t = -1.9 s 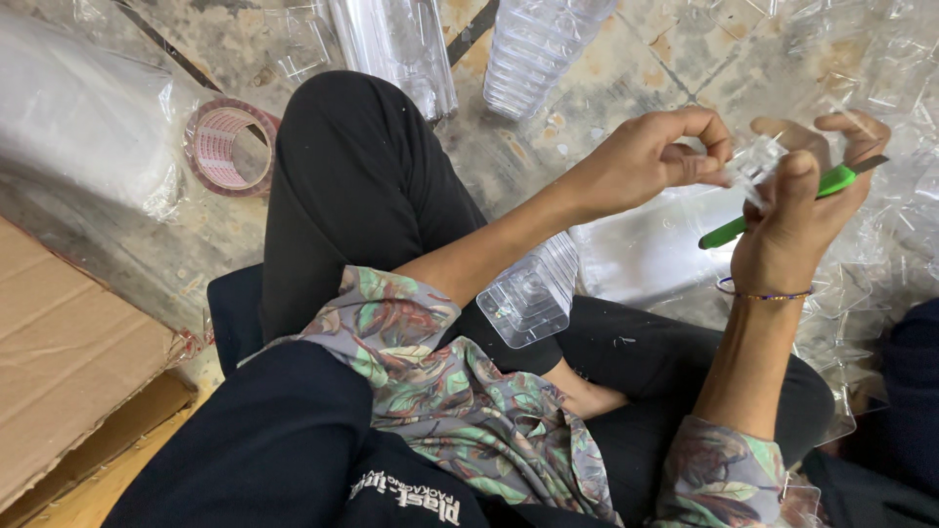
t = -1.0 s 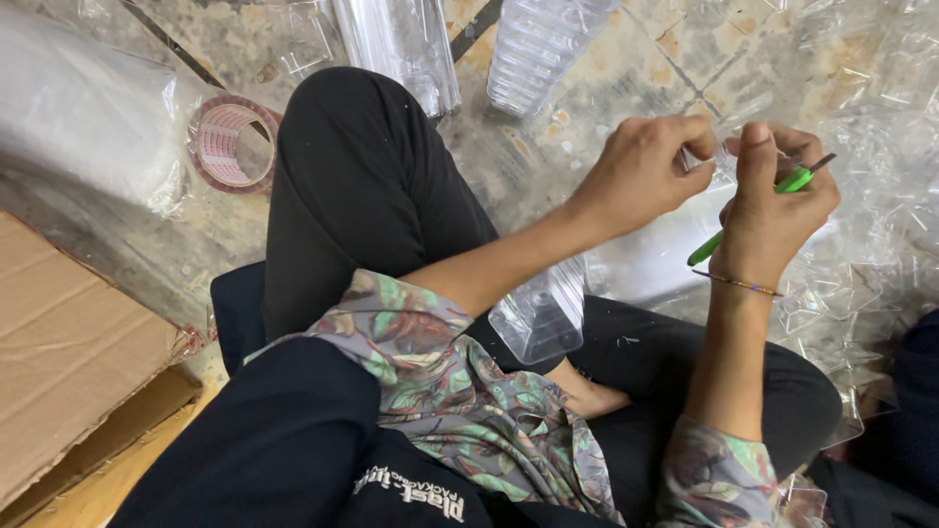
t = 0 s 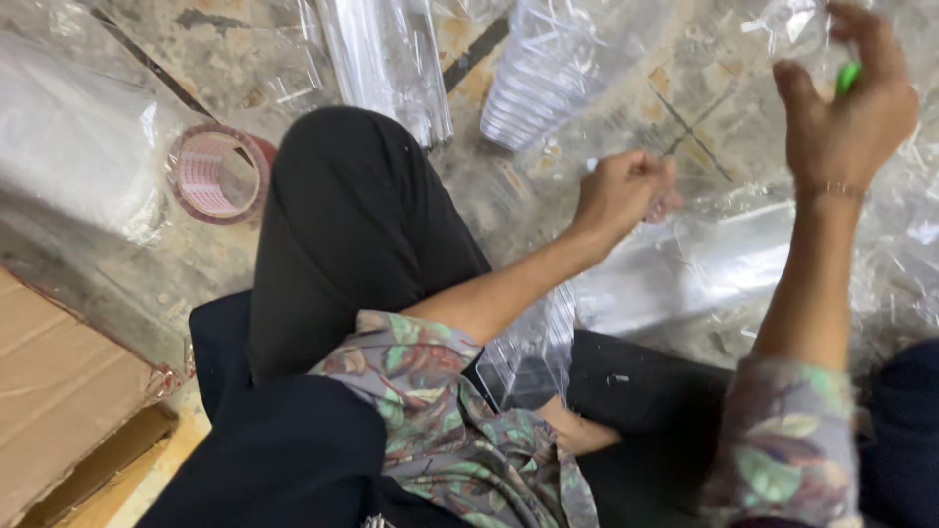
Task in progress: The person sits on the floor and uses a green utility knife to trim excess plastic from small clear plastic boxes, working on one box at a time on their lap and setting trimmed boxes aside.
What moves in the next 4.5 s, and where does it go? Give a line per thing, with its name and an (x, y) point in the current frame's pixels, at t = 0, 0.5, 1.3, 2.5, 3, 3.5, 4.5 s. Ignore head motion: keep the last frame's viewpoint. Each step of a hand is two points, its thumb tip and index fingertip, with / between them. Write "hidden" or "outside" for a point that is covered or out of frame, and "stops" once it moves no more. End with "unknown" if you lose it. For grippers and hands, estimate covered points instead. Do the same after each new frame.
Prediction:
green utility knife: (847, 78) (821, 176) (817, 251) (784, 264) (782, 261) (870, 291) (696, 274)
stack of clear plastic boxes: (682, 227) (681, 254) (681, 264) (657, 279) (651, 275) (649, 282) (644, 253)
small clear plastic box: (792, 26) (796, 143) (767, 175) (767, 195) (764, 181) (779, 201) (752, 160)
left hand: (668, 164)/(669, 176) (735, 188)/(701, 126) (757, 208)/(763, 127) (723, 209)/(747, 141) (733, 208)/(752, 152) (736, 226)/(766, 158) (722, 176)/(742, 124)
right hand: (784, 88)/(831, 33) (760, 152)/(834, 117) (782, 199)/(795, 196) (785, 243)/(803, 244) (738, 242)/(788, 250) (824, 250)/(852, 243) (660, 282)/(671, 250)

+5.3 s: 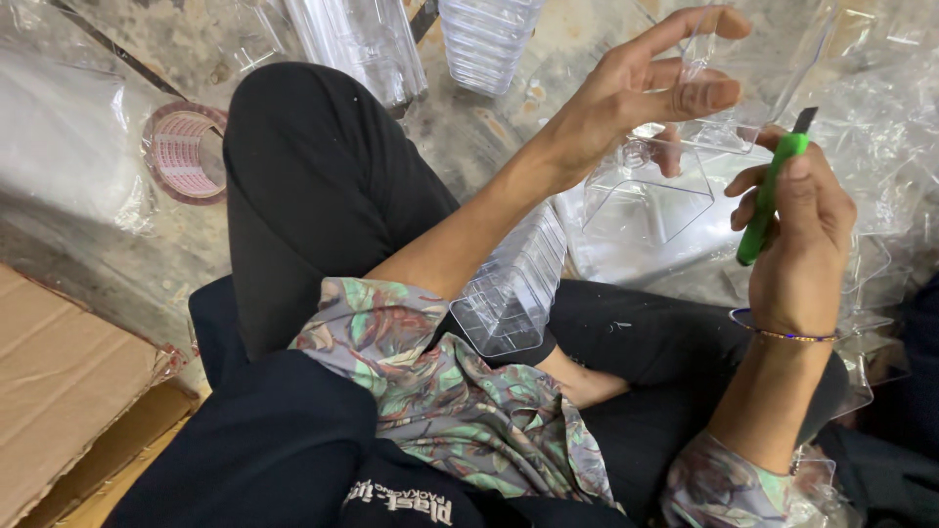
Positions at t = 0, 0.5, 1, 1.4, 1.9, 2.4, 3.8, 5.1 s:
green utility knife: (775, 183) (766, 160) (766, 168) (763, 169) (835, 174) (888, 202) outside (831, 168)
stack of clear plastic boxes: (650, 191) (649, 199) (649, 204) (643, 204) (639, 213) (676, 138) (699, 116) (688, 203)
small clear plastic box: (756, 73) (761, 75) (763, 81) (769, 83) (771, 88) (833, 144) hidden hidden
small clear plastic box: hidden hidden hidden hidden hidden hidden (932, 77) (760, 149)
left hand: (715, 105)/(735, 33) (712, 118)/(741, 38) (715, 122)/(746, 40) (724, 134)/(749, 37) (726, 141)/(757, 40) (653, 16)/(675, 26) (641, 20)/(655, 63) (733, 173)/(764, 96)
right hand: (793, 155)/(751, 149) (748, 159)/(740, 183) (726, 162)/(760, 203) (715, 163)/(758, 199) (767, 162)/(795, 144) (817, 178)/(914, 121) (923, 68)/outside (742, 207)/(831, 151)

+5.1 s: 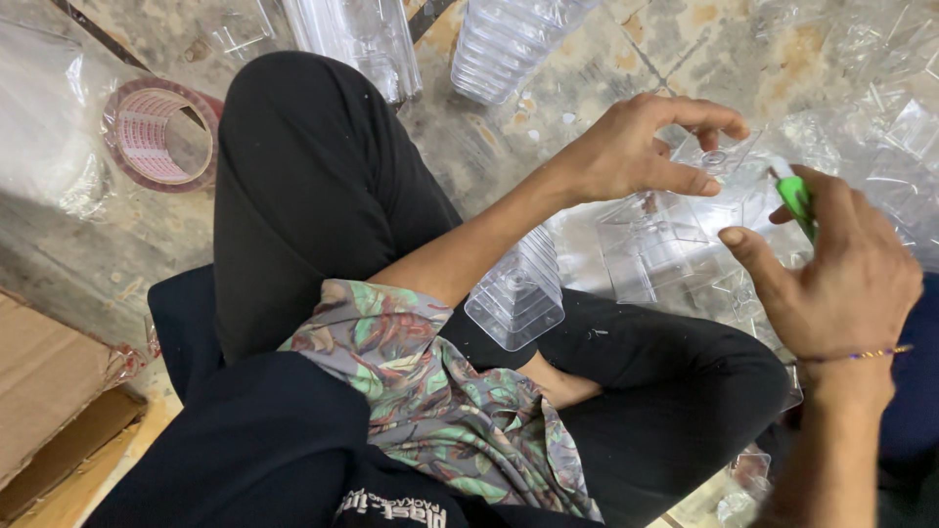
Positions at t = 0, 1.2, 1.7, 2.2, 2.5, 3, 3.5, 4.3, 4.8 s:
green utility knife: (794, 198) (840, 226) (788, 283) (822, 249) (595, 303) (618, 261) (621, 258) (652, 287) (668, 299)
stack of clear plastic boxes: (668, 220) (654, 225) (684, 197) (745, 137) (726, 99) (766, 81) (825, 193) (540, 366) (525, 369)
small clear plastic box: (734, 176) (747, 144) (728, 221) hidden hidden hidden hidden hidden hidden
small clear plastic box: hidden hidden hidden hidden (528, 303) (607, 229) (609, 236) (607, 247) (612, 262)
left hand: (710, 196)/(738, 130) (719, 159)/(729, 88) (690, 90)/(681, 72) (671, 89)/(679, 102) (659, 47)/(678, 58) outside outside (547, 278)/(564, 200) (554, 294)/(578, 197)
right hand: (718, 227)/(794, 183) (799, 193)/(791, 204) (740, 242)/(732, 234) (756, 231)/(849, 184) (534, 335)/(597, 248) (549, 265)/(606, 225) (566, 250)/(623, 208) (573, 301)/(662, 229) (575, 311)/(668, 239)

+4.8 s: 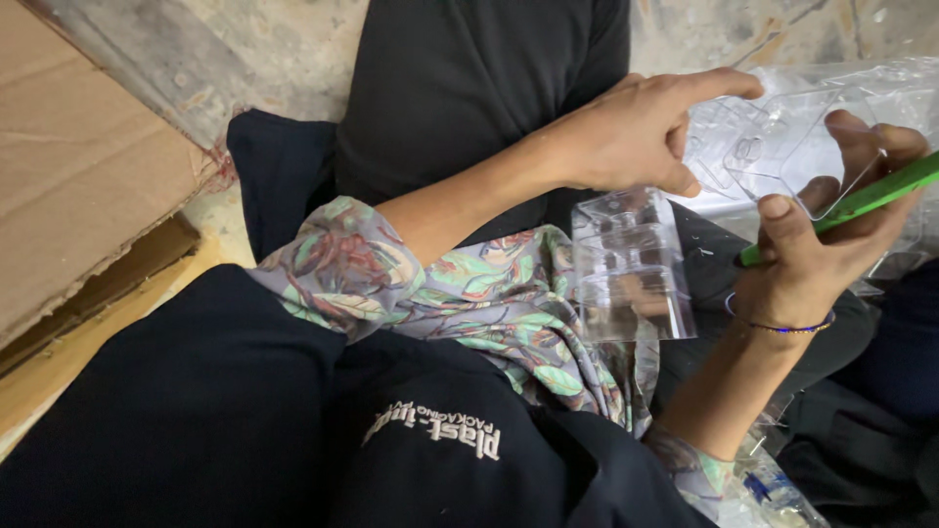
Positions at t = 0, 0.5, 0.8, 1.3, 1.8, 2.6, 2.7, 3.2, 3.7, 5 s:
green utility knife: (866, 201) (778, 55) outside (838, 183) (707, 119) (780, 167) (777, 163) (763, 171) (765, 166) (869, 153)
stack of clear plastic boxes: (631, 267) (655, 221) (644, 192) (621, 232) (610, 231) (594, 241) (592, 243) (589, 243) (585, 245) (597, 262)
small clear plastic box: hidden hidden hidden hidden (698, 117) (765, 148) (762, 145) (764, 137) (759, 132) hidden
left hand: (689, 193)/(761, 84) (701, 164)/(760, 57) (691, 139)/(717, 90) (658, 153)/(724, 69) (650, 151)/(723, 64) (674, 169)/(780, 99) (670, 170)/(787, 90) (668, 169)/(788, 89) (667, 172)/(786, 90) (698, 162)/(748, 127)
right hand: (749, 201)/(872, 140) (814, 141)/outside outside (734, 201)/(852, 108) (650, 153)/(689, 108) (782, 188)/(748, 156) (770, 189)/(737, 152) (743, 188)/(733, 136) (729, 176)/(737, 137) (824, 148)/(837, 135)

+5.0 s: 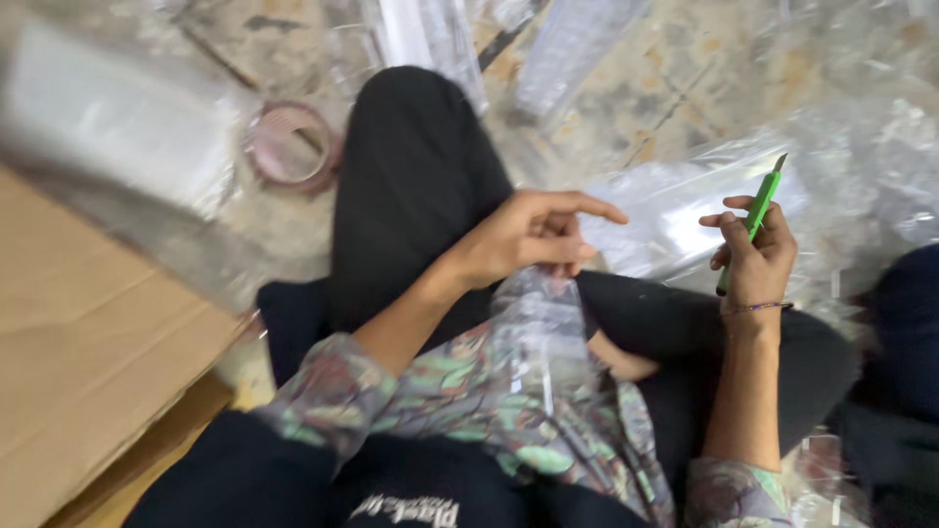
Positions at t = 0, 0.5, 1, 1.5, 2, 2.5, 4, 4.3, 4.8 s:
green utility knife: (757, 210) outside (832, 49) (818, 265) (787, 333) (741, 359) (719, 413) (726, 419) (716, 422)
stack of clear plastic boxes: (543, 345) (546, 279) (533, 296) (612, 427) (598, 467) (546, 470) (553, 472) (561, 473) (566, 473)
small clear plastic box: hidden outside (800, 49) (734, 291) (683, 345) (667, 386) (663, 391) (669, 387) (670, 385)
left hand: (587, 251)/(619, 219) (585, 182)/(616, 180) (595, 196)/(631, 184) (674, 319)/(671, 239) (637, 369)/(679, 314) (613, 387)/(668, 374) (612, 387)/(669, 363) (616, 384)/(674, 355) (617, 384)/(676, 352)
right hand: (722, 214)/(728, 203) (795, 24)/outside (775, 81)/(825, 26) (747, 307)/(778, 229) (764, 352)/(740, 316) (757, 363)/(726, 346) (667, 439)/(705, 400) (673, 446)/(705, 404) (668, 440)/(704, 423)

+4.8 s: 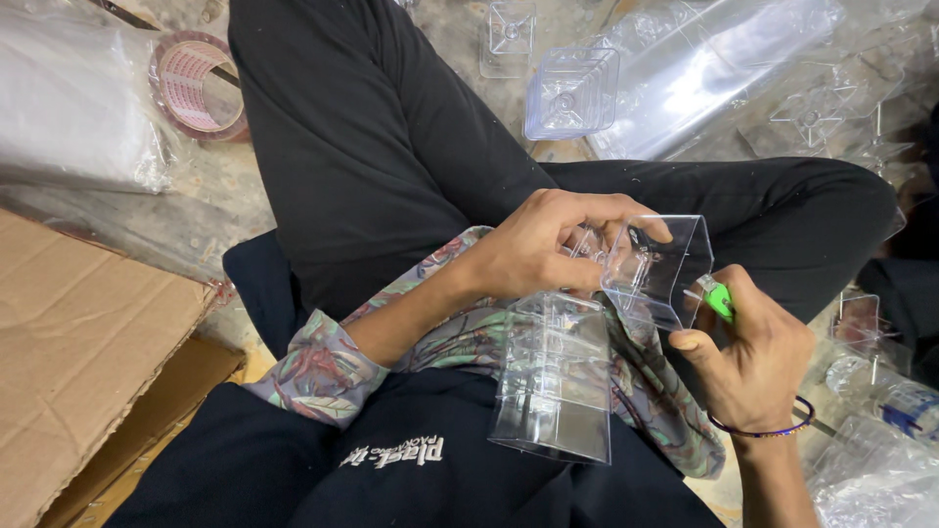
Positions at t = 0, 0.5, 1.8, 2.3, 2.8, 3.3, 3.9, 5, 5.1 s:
green utility knife: (717, 301) (691, 319) (736, 307) (754, 298) (757, 291) (708, 280) (711, 316) (702, 293) (702, 300)
stack of clear plastic boxes: (555, 378) (557, 365) (523, 378) (554, 371) (544, 369) (497, 357) (501, 363) (487, 350) (488, 349)
small clear plastic box: (657, 271) (650, 259) (656, 290) (651, 279) (648, 280) (646, 302) (646, 304) stops
left hand: (599, 280)/(663, 234) (592, 268)/(653, 219) (582, 300)/(659, 271) (597, 286)/(654, 256) (593, 289)/(653, 264) (585, 313)/(654, 300) (581, 311)/(648, 301) (576, 321)/(642, 319) (577, 317)/(643, 313)
right hand: (662, 329)/(707, 304) (661, 315)/(685, 322) (724, 314)/(699, 322) (698, 266)/(707, 263) (701, 286)/(706, 250) (671, 345)/(683, 262) (686, 331)/(692, 319) (650, 342)/(691, 291) (653, 334)/(693, 300)

